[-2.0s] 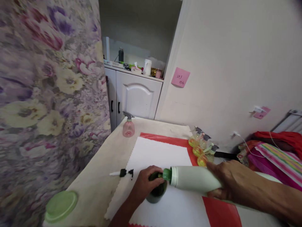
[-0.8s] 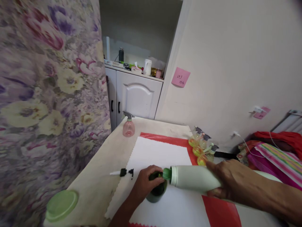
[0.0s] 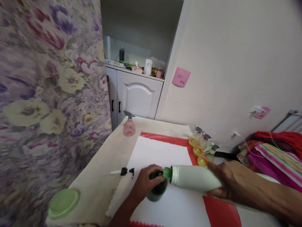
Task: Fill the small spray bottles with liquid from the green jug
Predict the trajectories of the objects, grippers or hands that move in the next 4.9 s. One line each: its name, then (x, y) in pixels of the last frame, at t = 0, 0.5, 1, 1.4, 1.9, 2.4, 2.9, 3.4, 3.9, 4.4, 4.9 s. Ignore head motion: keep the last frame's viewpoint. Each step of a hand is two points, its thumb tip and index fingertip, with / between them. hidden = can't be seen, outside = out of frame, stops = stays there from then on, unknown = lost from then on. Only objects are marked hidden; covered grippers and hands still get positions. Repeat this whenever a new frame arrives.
pale green detergent jug: (208, 179) (204, 186) (183, 152) (162, 139) stops
dark green round bottle: (157, 187) (157, 188) (156, 186) (157, 182) (156, 184) (157, 186) (171, 187) (177, 192) (175, 190) (173, 190) (175, 191)
black pump head with white tube: (125, 172) (125, 172) (125, 172) (125, 172) (125, 172) (130, 173) (130, 171) (142, 165) (197, 168) (195, 167) (192, 178)
left hand: (164, 179)/(165, 173) (163, 178)/(165, 173) (162, 181)/(164, 173) (160, 185)/(163, 173) (160, 189)/(163, 173) (123, 174)/(130, 167) (118, 175)/(128, 169) (141, 170)/(140, 162) (199, 171)/(187, 160) (197, 173)/(188, 162) (194, 184)/(186, 173)
right hand: (210, 191)/(212, 180) (209, 196)/(213, 187) (190, 147)/(195, 150) (167, 139)/(170, 140) (177, 156)/(178, 153) (154, 204)/(163, 171) (169, 202)/(175, 175) (176, 208)/(183, 178) (174, 205)/(180, 177) stops

